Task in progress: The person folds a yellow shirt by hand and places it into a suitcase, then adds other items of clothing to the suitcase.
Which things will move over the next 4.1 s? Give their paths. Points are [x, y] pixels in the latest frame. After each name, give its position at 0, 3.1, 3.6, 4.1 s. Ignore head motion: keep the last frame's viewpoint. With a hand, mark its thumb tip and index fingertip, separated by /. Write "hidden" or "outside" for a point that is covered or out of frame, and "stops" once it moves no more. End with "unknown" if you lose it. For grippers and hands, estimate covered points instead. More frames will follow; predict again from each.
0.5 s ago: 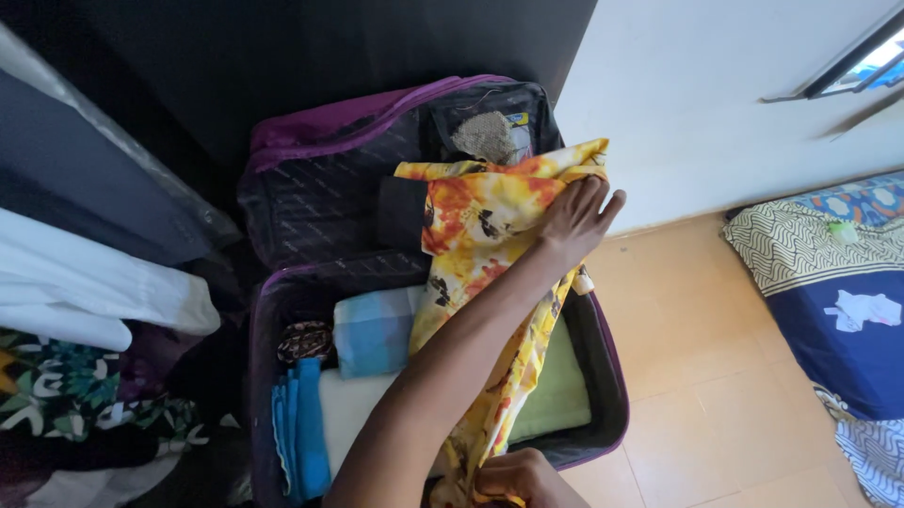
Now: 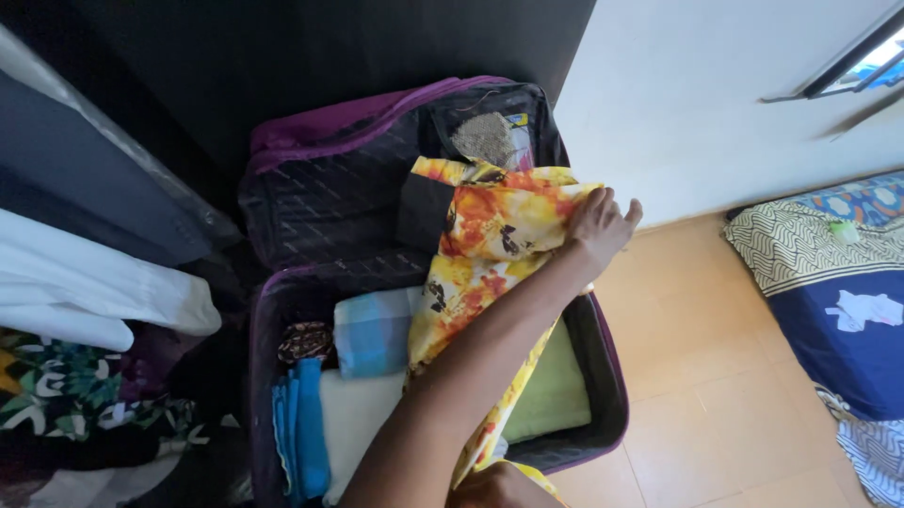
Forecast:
yellow floral shirt: [480, 275] [425, 287] [419, 286] [415, 291]
left hand: [608, 230]/[642, 197] [306, 175]/[313, 171] [331, 212]/[327, 214] [390, 348]/[358, 353]
right hand: outside/[496, 507] [430, 500]/[424, 493] unknown

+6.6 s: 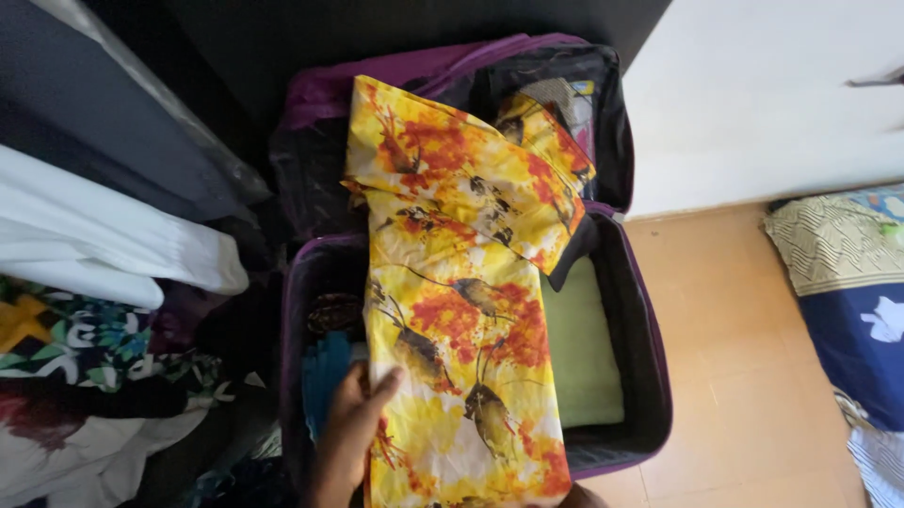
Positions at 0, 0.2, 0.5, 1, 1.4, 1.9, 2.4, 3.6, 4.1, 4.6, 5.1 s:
yellow floral shirt: [459, 296] [457, 299] [459, 299] [501, 311] [501, 318] [506, 312] [514, 285] [491, 295] [495, 306] [482, 311] [547, 291]
left hand: [397, 374]/[394, 369] [397, 385]/[390, 370] [395, 316]/[404, 309] [429, 380]/[437, 371] [424, 339]/[427, 350] [400, 261]/[402, 242] [455, 286]/[451, 237] [447, 267]/[469, 251] [405, 263]/[434, 257] [372, 292]/[405, 276] [466, 318]/[489, 303]

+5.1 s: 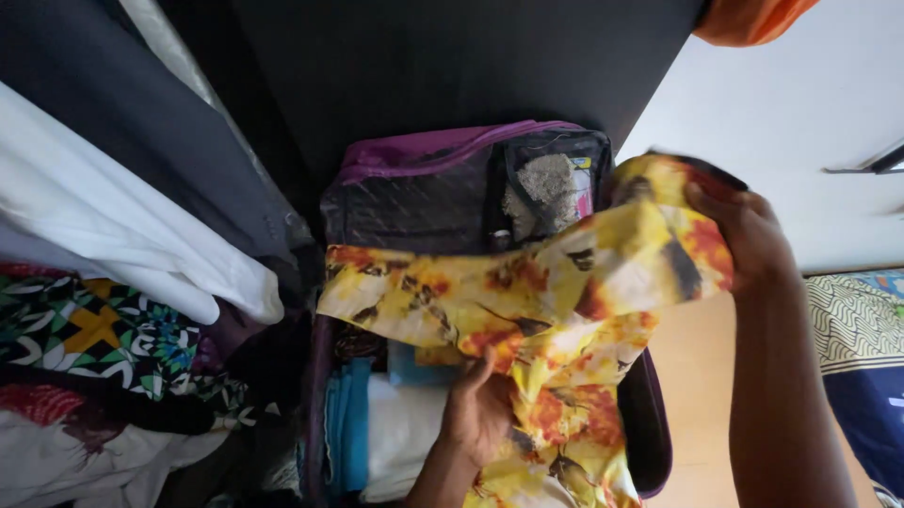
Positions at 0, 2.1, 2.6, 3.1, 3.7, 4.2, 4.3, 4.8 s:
yellow floral shirt: [558, 332] [492, 331] [500, 357] [478, 370] [490, 371] [522, 344] [522, 341] [530, 359]
left hand: [484, 352]/[505, 341] [406, 308]/[433, 286] [396, 356]/[419, 332] [437, 384]/[460, 367] [450, 453]/[462, 392] [516, 420]/[503, 373] [511, 423]/[505, 382] [514, 251]/[510, 259]

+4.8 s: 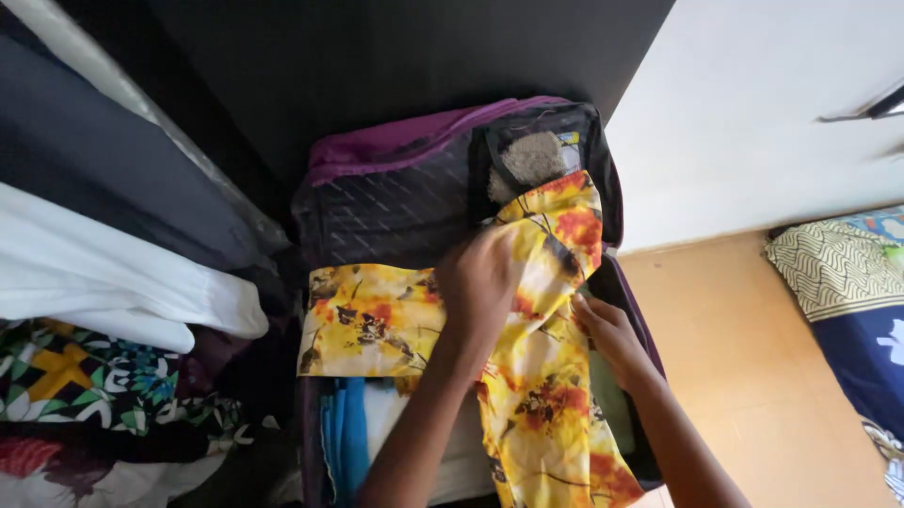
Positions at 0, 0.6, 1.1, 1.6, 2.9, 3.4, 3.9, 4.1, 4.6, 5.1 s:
yellow floral shirt: [534, 350] [544, 339] [544, 330] [534, 346] [541, 374] [549, 381] [539, 392] [535, 388] [537, 381] [571, 344]
left hand: [511, 242]/[508, 250] [590, 205]/[580, 188] [561, 183]/[539, 192] [488, 248]/[480, 260] unknown
right hand: [581, 300]/[571, 322] [595, 311]/[584, 328] [624, 327]/[605, 345] [614, 403]/[598, 412] [697, 448]/[661, 444] [706, 453]/[685, 455] [689, 458]/[696, 454] [686, 452]/[686, 445] [580, 305]/[580, 304] [657, 259]/[650, 259]

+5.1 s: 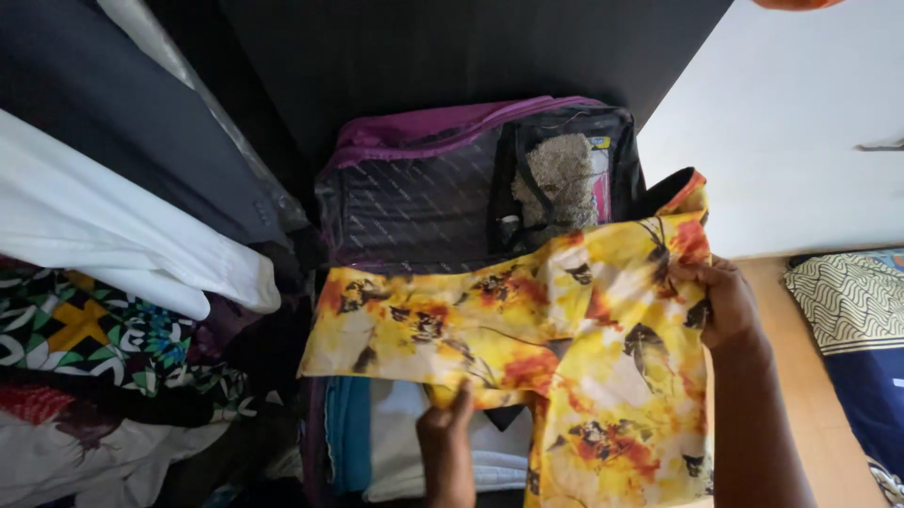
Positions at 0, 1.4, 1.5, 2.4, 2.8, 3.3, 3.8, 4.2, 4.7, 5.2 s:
yellow floral shirt: [586, 346] [607, 331] [607, 325] [603, 323] [607, 327] [600, 327] [617, 334] [604, 338] [598, 338] [614, 343]
left hand: [462, 389]/[470, 386] [382, 373]/[382, 352] [397, 379]/[374, 351] [432, 342]/[433, 336] [393, 383]/[393, 385] [482, 384]/[493, 369] [517, 421]/[512, 406] [477, 423]/[489, 383] [506, 350]/[510, 345] [513, 359]/[514, 364]
right hand: [681, 268]/[673, 267] [601, 370]/[580, 320] [604, 369]/[583, 317] [599, 347]/[585, 307] [590, 351]/[579, 313] [597, 361]/[576, 315] [604, 369]/[584, 324] [599, 369]/[581, 329] [600, 373]/[578, 329] [612, 377]/[594, 339]

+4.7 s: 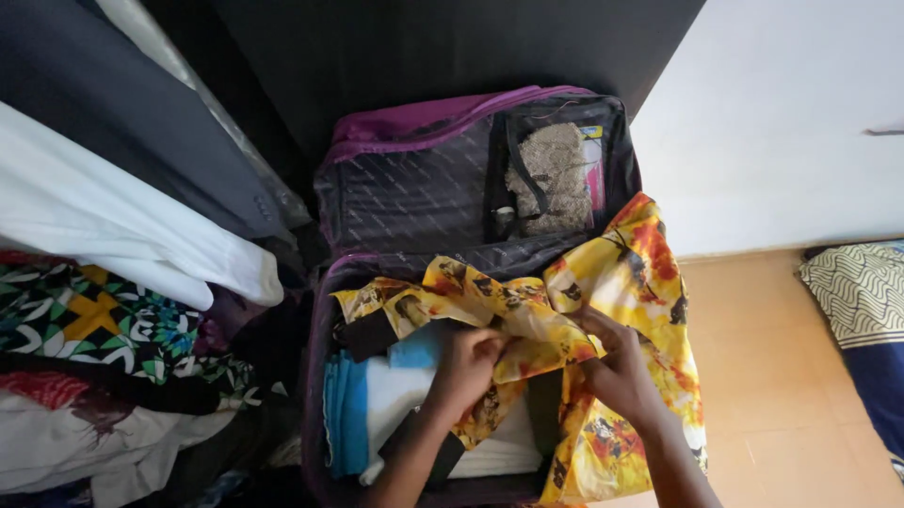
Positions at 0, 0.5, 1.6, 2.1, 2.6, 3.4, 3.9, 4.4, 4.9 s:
yellow floral shirt: [586, 327] [602, 332] [577, 353] [555, 340] [530, 370] [551, 358] [539, 359] [553, 355] [545, 353]
left hand: [495, 341]/[500, 336] [502, 350]/[504, 355] [364, 483]/[375, 455] outside/[325, 490] [271, 488]/[246, 445] [217, 484]/[241, 442] [240, 453]/[230, 421] [209, 454]/[193, 437] [224, 455]/[230, 429]
right hand: [589, 362]/[566, 318] [600, 366]/[582, 328] [426, 342]/[426, 308] [395, 318]/[390, 304] [478, 194]/[460, 182] [274, 454]/[273, 383] [273, 466]/[253, 404] [304, 405]/[305, 365] [273, 415]/[244, 399]

